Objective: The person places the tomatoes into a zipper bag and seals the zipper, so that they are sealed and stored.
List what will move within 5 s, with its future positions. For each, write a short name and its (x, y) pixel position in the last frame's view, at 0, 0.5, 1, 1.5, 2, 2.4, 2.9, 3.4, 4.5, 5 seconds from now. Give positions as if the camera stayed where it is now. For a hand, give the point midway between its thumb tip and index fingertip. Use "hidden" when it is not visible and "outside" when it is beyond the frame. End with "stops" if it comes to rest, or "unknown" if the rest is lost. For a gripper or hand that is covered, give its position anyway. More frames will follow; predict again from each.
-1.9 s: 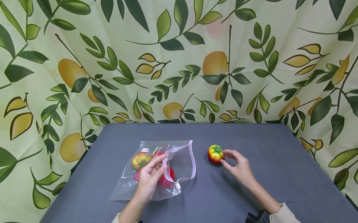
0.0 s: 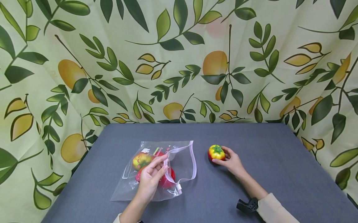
red and yellow tomato: (216, 154) (216, 154) (216, 154) (216, 154) (216, 154) (215, 154) (214, 155) (212, 156) (206, 161) (203, 163)
right hand: (220, 154) (219, 155) (219, 155) (220, 154) (219, 154) (219, 154) (218, 155) (216, 157) (209, 161) (206, 163)

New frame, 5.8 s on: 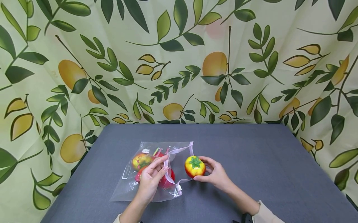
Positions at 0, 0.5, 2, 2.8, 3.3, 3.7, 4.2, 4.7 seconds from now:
red and yellow tomato: (195, 167) (193, 166) (182, 171) stops
right hand: (197, 169) (195, 169) (199, 172) (197, 177) (194, 179) stops

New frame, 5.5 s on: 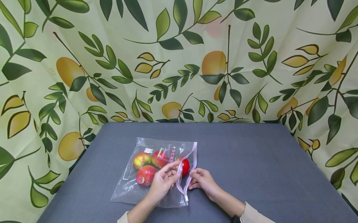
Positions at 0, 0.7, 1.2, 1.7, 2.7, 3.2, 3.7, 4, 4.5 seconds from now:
red and yellow tomato: (182, 167) (182, 167) (182, 167) (182, 167) (182, 167) (182, 167) (196, 153) (191, 152) (191, 153)
clear zipper bag with tomatoes: (159, 171) (164, 166) (165, 158) stops
left hand: (181, 171) (192, 169) (194, 161) (196, 161) (198, 171) (200, 192) (200, 200) (200, 197) (200, 191)
right hand: (191, 177) (196, 172) (198, 165) (199, 166) (203, 175) (204, 171) (208, 156) (203, 156) (202, 158)

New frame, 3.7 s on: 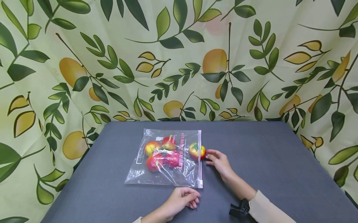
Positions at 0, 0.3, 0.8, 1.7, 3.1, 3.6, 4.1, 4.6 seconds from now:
clear zipper bag with tomatoes: (168, 157) (168, 157) (168, 158) (168, 157) (168, 156) (168, 156) (170, 154) (178, 153)
left hand: (202, 197) (201, 195) (202, 189) (205, 188) (205, 186) (208, 183) (191, 163) (204, 139)
right hand: (210, 155) (205, 155) (204, 157) (208, 162) (202, 183) (201, 176) (204, 167) (213, 144)

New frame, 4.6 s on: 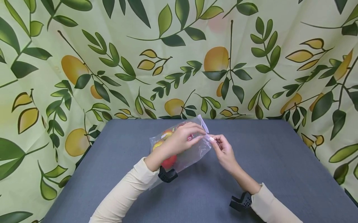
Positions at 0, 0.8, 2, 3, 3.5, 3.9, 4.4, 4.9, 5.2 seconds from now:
clear zipper bag with tomatoes: (179, 151) (182, 151) (191, 151) (192, 157) (199, 158) (200, 159) (199, 160) (200, 158) (203, 157)
left hand: (206, 137) (213, 140) (217, 132) (218, 137) (213, 131) (224, 130) (222, 130) (220, 127) (217, 127)
right hand: (214, 142) (215, 141) (222, 135) (224, 142) (230, 134) (228, 131) (229, 134) (232, 131) (232, 127)

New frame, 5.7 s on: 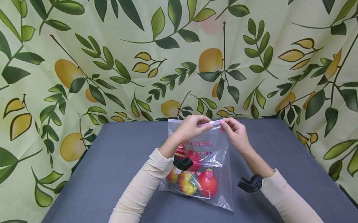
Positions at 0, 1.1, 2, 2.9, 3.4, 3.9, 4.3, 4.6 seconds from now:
left hand: (214, 125) (215, 126) (219, 128) (214, 128) (217, 128) (204, 124) stops
right hand: (223, 124) (223, 125) (224, 128) (226, 126) (222, 127) (236, 120) stops

